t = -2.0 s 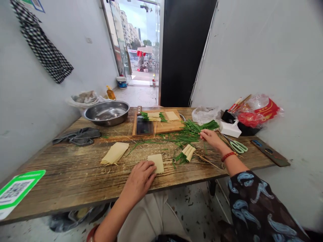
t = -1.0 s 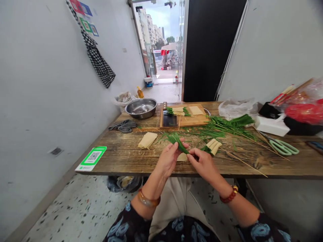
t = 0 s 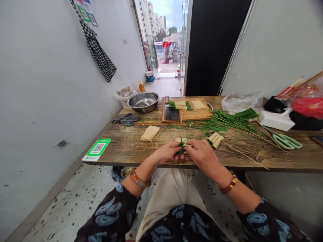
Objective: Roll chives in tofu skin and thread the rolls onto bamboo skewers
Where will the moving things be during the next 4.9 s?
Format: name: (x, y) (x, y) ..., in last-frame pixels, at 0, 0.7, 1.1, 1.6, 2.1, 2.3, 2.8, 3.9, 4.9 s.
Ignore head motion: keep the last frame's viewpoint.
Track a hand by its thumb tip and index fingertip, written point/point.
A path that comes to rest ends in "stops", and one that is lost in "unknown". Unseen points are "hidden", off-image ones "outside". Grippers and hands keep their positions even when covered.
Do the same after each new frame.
small bunch of chives: (181, 149) (185, 148) (211, 118) hidden hidden hidden hidden hidden hidden
small bunch of chives: hidden hidden hidden hidden (229, 116) (221, 114) (175, 141) (183, 153) (182, 145)
left hand: (186, 149)/(184, 154) (189, 147)/(188, 150) (180, 130)/(179, 131) (180, 136)/(178, 136) (178, 137)/(178, 137) (183, 138)/(184, 138) (177, 136)/(181, 135) (184, 157)/(184, 161) (179, 148)/(178, 152)
right hand: (187, 151)/(186, 151) (191, 150)/(188, 151) (218, 124)/(215, 124) (223, 130)/(223, 129) (231, 119)/(231, 122) (224, 116)/(225, 121) (185, 150)/(181, 147) (187, 154)/(185, 152) (193, 143)/(192, 143)

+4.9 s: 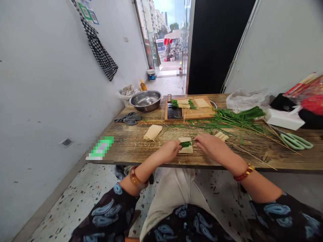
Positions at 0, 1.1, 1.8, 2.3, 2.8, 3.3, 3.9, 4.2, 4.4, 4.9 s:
left hand: (182, 147)/(181, 151) (189, 142)/(185, 144) (184, 144)/(185, 142) (184, 147)/(184, 148) (183, 145)/(185, 150) (183, 151)/(186, 150) (183, 149)/(184, 151) (183, 148)/(184, 149) (183, 147)/(183, 150) (181, 145)/(182, 148)
right hand: (197, 142)/(196, 142) (192, 146)/(187, 143) (190, 144)/(185, 143) (190, 148)/(187, 148) (191, 148)/(187, 148) (191, 153)/(187, 150) (189, 149)/(189, 151) stops

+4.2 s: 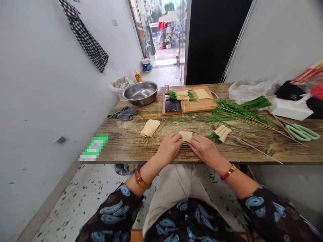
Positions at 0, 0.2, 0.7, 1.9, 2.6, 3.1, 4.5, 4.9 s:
left hand: (182, 145)/(184, 145) (182, 144)/(182, 146) (180, 141)/(182, 145) (183, 142)/(184, 143) (183, 141)/(184, 143) (182, 138)/(182, 142) (184, 137)/(182, 140) (184, 138)/(182, 139)
right hand: (188, 145)/(189, 147) (188, 146)/(189, 147) (189, 143)/(188, 145) (189, 140)/(188, 141) (189, 141)/(189, 142) (189, 139)/(188, 140) (189, 138)/(189, 138) (188, 137)/(189, 138)

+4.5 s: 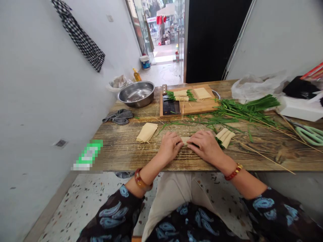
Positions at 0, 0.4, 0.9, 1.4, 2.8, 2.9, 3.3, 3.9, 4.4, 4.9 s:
tofu skin sheet: (185, 141) (184, 140) (185, 140) (184, 139) (186, 134) (186, 135) (184, 134) (190, 145) (194, 147) (205, 129)
small bunch of chives: hidden hidden hidden hidden hidden hidden (189, 130) (201, 144) (207, 146) hidden
left hand: (184, 143)/(181, 146) (183, 144)/(181, 145) (183, 141)/(181, 143) (182, 139)/(182, 140) (186, 138)/(184, 137) (185, 136)/(184, 137) (185, 134)/(183, 139) (196, 149)/(192, 148) (197, 148)/(196, 148) (207, 130)/(205, 130)
right hand: (188, 145)/(188, 144) (188, 143)/(189, 144) (188, 141)/(188, 141) (187, 140)/(189, 141) (188, 137)/(189, 136) (190, 134)/(188, 133) (203, 127)/(197, 119) (196, 146)/(191, 143) (200, 148)/(196, 144) (243, 142)/(239, 139)

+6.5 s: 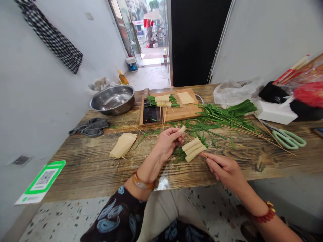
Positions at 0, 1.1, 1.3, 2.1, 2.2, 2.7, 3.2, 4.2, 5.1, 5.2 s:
tofu skin sheet: (180, 131) (182, 134) (182, 133) (181, 133) (181, 133) (182, 134) (182, 135) (189, 137) (186, 141) (187, 141)
left hand: (184, 133)/(181, 132) (186, 135)/(183, 134) (185, 136)/(183, 134) (185, 135)/(182, 133) (184, 135)/(182, 133) (184, 136)/(183, 135) (183, 137)/(185, 135) (187, 141)/(192, 138) (193, 140)/(191, 145) (193, 140)/(191, 146)

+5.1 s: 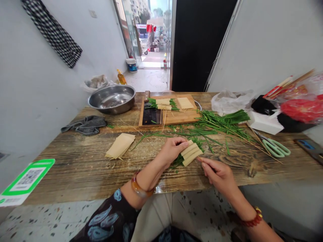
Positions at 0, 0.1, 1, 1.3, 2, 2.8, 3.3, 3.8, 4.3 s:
tofu skin sheet: (186, 145) (187, 145) (184, 138) (185, 140) (182, 137) (181, 138) (181, 138) (182, 140) (183, 141)
bamboo skewer with tofu rolls: (191, 154) (192, 154) (190, 146) (191, 146) (185, 143) (185, 144) (184, 144) (186, 145) (187, 146)
bare bamboo skewer: hidden hidden hidden hidden hidden (222, 129) (221, 127) (223, 143) (205, 168)
left hand: (193, 143)/(190, 148) (194, 144)/(190, 149) (187, 142)/(189, 143) (183, 142)/(185, 142) (180, 139)/(180, 138) (179, 139)/(180, 138) (178, 139)/(180, 139) (177, 138)/(179, 140) (182, 153)/(180, 155)
right hand: (203, 164)/(196, 159) (202, 163)/(196, 159) (200, 154)/(194, 151) (203, 154)/(197, 152) (229, 136)/(224, 135) (230, 136)/(230, 137) (235, 135)/(233, 135) (239, 164)/(231, 159) (216, 193)/(207, 180)

